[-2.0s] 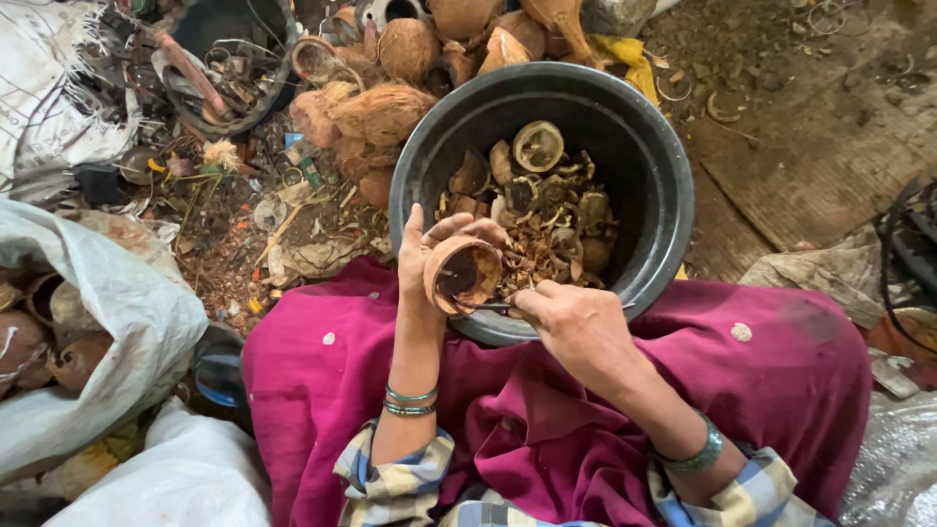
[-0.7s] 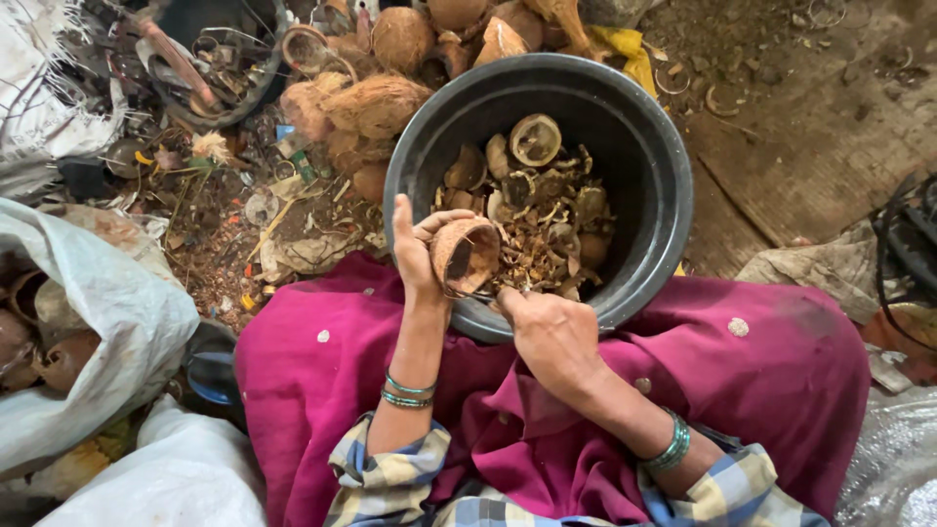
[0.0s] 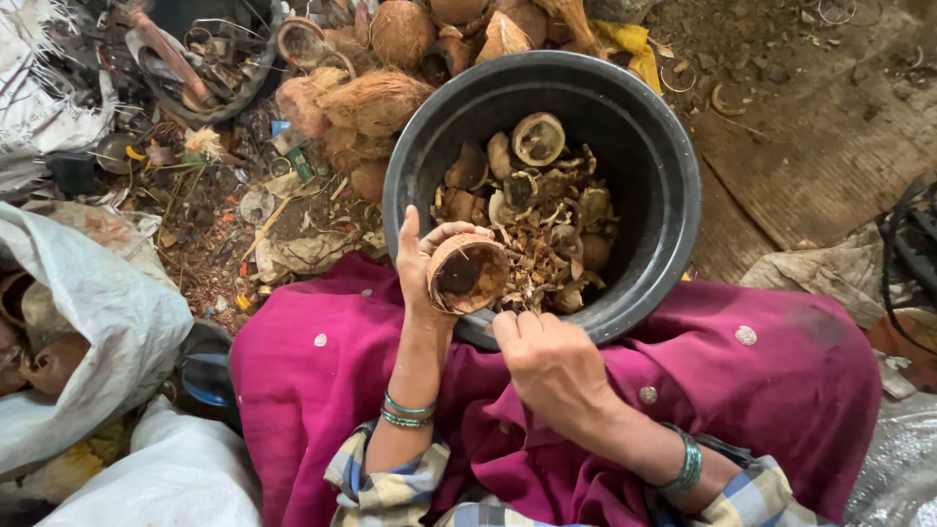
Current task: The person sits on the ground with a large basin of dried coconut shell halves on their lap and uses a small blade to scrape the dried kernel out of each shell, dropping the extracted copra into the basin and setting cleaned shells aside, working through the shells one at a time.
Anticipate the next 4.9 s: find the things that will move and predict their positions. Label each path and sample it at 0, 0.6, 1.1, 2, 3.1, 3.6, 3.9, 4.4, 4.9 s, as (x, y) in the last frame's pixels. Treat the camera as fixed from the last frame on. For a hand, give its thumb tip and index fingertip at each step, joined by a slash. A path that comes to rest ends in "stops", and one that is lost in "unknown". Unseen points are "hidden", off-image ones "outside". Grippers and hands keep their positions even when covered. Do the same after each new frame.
brown coconut shell half: (467, 274) (450, 245) (451, 236) (449, 248) (459, 249) (488, 235) (481, 245) (459, 233) (469, 243)
thin curved metal blade: (480, 296) (474, 292) (481, 284) (501, 280) (475, 292) (501, 280) (515, 263) (522, 252) (514, 250)
left hand: (403, 208)/(466, 225) (356, 208)/(438, 197) (358, 207)/(441, 193) (358, 202)/(437, 194) (376, 201)/(454, 204) (444, 228)/(477, 189) (434, 215)/(478, 189) (397, 216)/(446, 172) (398, 215)/(467, 200)
right hand: (515, 339)/(514, 335) (498, 302)/(498, 304) (497, 293)/(504, 293) (520, 291)/(520, 290) (507, 301)/(500, 297) (520, 289)/(519, 286) (525, 273)/(547, 277) (542, 280)/(542, 257) (533, 276)/(532, 246)

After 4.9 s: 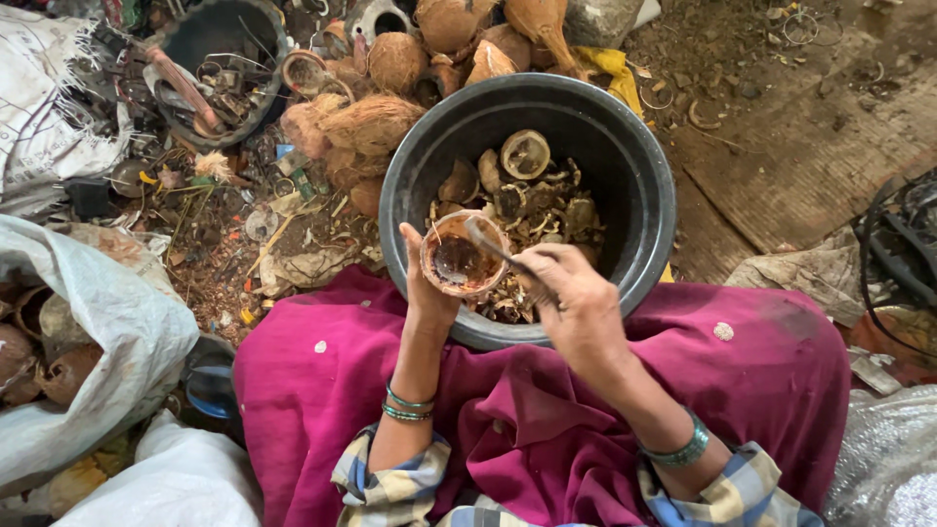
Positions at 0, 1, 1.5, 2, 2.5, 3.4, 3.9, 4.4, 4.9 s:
brown coconut shell half: (464, 255) (459, 280) (447, 278) (469, 291) (472, 257) (491, 253) (484, 258) (489, 257) (496, 260)
thin curved metal blade: (504, 256) (487, 319) (474, 319) (488, 308) (514, 261) (533, 248) (523, 249) (531, 242) (544, 245)
left hand: (396, 229)/(461, 214) (391, 229)/(465, 235) (375, 249)/(445, 233) (414, 249)/(484, 252) (406, 233)/(473, 217) (498, 266)/(483, 210) (492, 285)/(473, 214) (499, 290)/(480, 215) (505, 290)/(497, 219)
right hand: (522, 281)/(520, 252) (517, 334)/(507, 331) (492, 329)/(497, 331) (519, 319)/(522, 318) (529, 279)/(537, 265) (559, 276)/(556, 249) (549, 282)/(543, 246) (553, 262)/(550, 249) (565, 259)/(566, 252)

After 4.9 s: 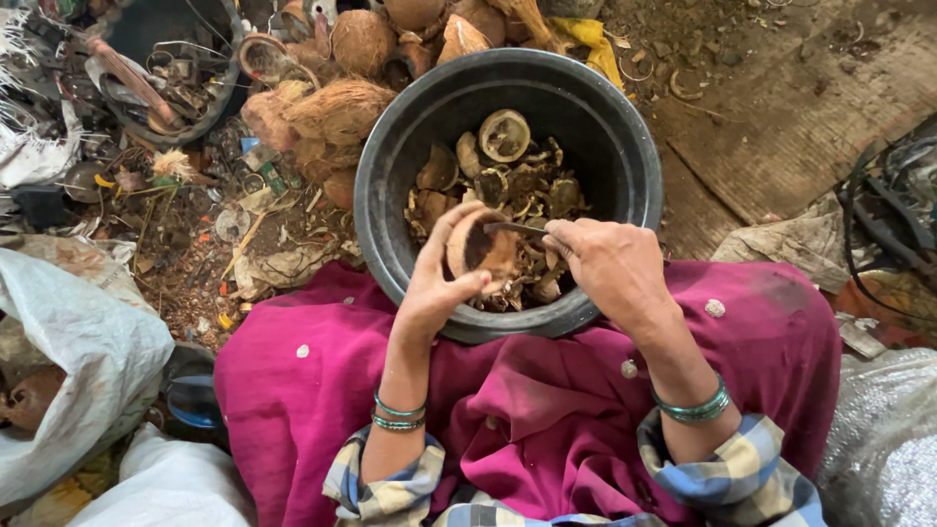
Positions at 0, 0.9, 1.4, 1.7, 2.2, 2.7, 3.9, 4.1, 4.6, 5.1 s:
brown coconut shell half: (480, 249) (464, 249) (468, 241) (479, 250) (465, 249) (444, 248) (467, 265) (465, 247) (452, 286) (460, 291)
thin curved metal blade: (529, 230) (511, 236) (521, 233) (518, 242) (514, 237) (499, 256) (504, 297) (502, 279) (477, 317) (481, 327)
left hand: (492, 279)/(479, 206) (480, 283)/(457, 204) (500, 279)/(452, 199) (511, 279)/(481, 213) (489, 286)/(456, 208) (382, 256)/(432, 204) (399, 211)/(468, 213) (409, 216)/(457, 205) (390, 220)/(470, 245) (389, 224)/(473, 249)
right hand: (551, 243)/(552, 236) (543, 265)/(532, 235) (554, 258)/(545, 240) (546, 275)/(538, 240) (543, 260)/(533, 246) (525, 268)/(529, 251) (522, 307)/(527, 302) (525, 295)/(527, 286) (505, 326)/(505, 326) (516, 342)/(516, 340)

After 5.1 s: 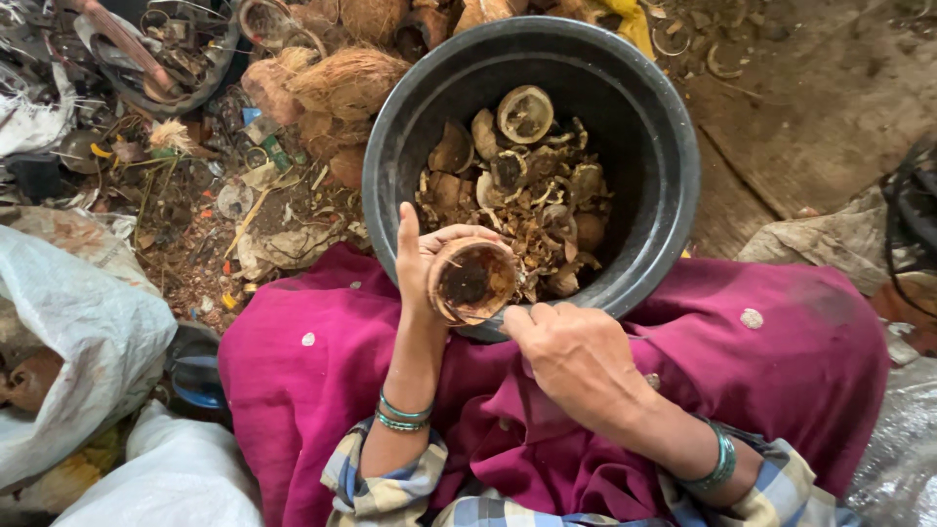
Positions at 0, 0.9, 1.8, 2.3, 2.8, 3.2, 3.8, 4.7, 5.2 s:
brown coconut shell half: (471, 280) (451, 251) (453, 268) (463, 269) (464, 240) (479, 237) (490, 273) (477, 229) (459, 271)
thin curved metal blade: (493, 321) (479, 296) (493, 304) (488, 288) (484, 276) (504, 267) (509, 280) (540, 231) (520, 295)
left hand: (399, 207)/(486, 236) (358, 212)/(445, 206) (360, 208)/(458, 222) (381, 210)/(470, 225) (402, 182)/(469, 192) (445, 190)/(493, 191) (492, 234)/(515, 217) (450, 192)/(465, 176) (411, 228)/(470, 218)
right hand: (529, 337)/(530, 335) (509, 304)/(509, 304) (517, 320)/(517, 318) (512, 331)/(508, 326) (518, 286)/(513, 286) (531, 274)/(531, 274) (528, 281)/(537, 281) (566, 248)/(561, 243) (538, 303)/(552, 296)

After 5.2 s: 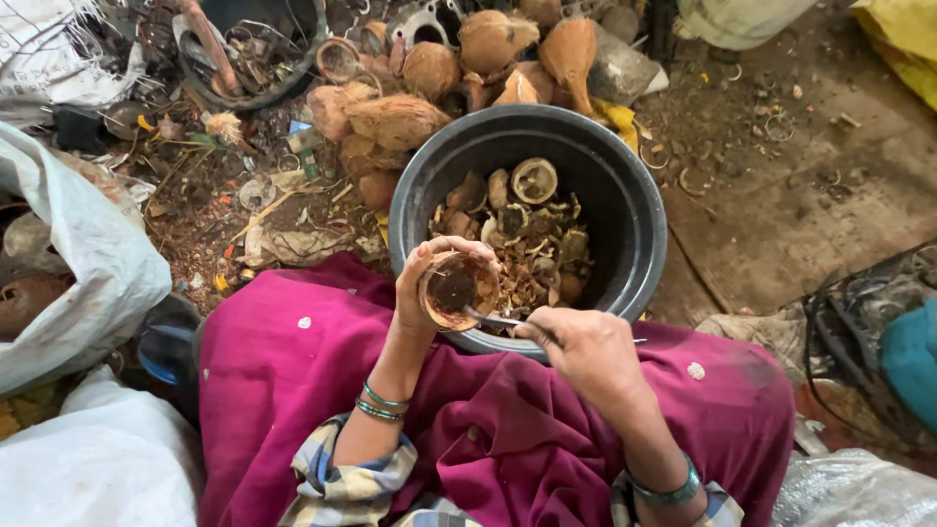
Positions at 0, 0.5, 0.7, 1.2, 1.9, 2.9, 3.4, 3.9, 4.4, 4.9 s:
brown coconut shell half: (458, 288) (481, 278) (477, 276) (481, 282) stops
thin curved metal blade: (505, 322) (514, 319) (553, 265) (532, 289) (554, 295) stops
left hand: (422, 246)/(474, 250) (484, 241)/(498, 245) (480, 236)/(487, 236) (505, 246)/(506, 242) (478, 253)/(468, 231) (417, 205)/(405, 195) (566, 170)/(550, 135) (806, 321)/(858, 312) outside outside
right hand: (519, 332)/(532, 331) (526, 326)/(526, 329) (565, 278)/(573, 287) (535, 289)/(540, 289) (561, 230)/(578, 202) outside outside outside outside outside

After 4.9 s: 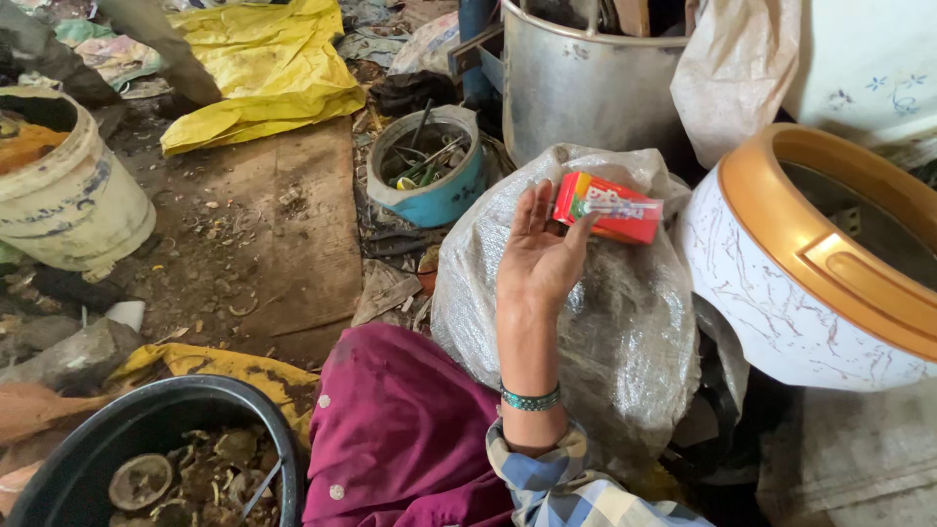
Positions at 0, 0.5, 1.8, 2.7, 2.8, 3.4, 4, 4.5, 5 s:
brown coconut shell half: outside outside outside outside outside outside outside (153, 497) outside
thin curved metal blade: (262, 487) (262, 487) (262, 487) (262, 487) (262, 487) (232, 475) (204, 465) (204, 416) (198, 481)
left hand: (510, 192)/(549, 169) (552, 192)/(573, 176) (313, 337)/(297, 345) outside outside outside (238, 524)/(96, 521) (169, 500)/(62, 524) outside
right hand: (598, 217)/(568, 191) (592, 203)/(543, 176) (306, 335)/(331, 331) (217, 429)/(196, 408) (236, 452)/(225, 435) (316, 468)/(320, 463) (212, 482)/(218, 475) (227, 427)/(225, 440) (219, 492)/(217, 502)

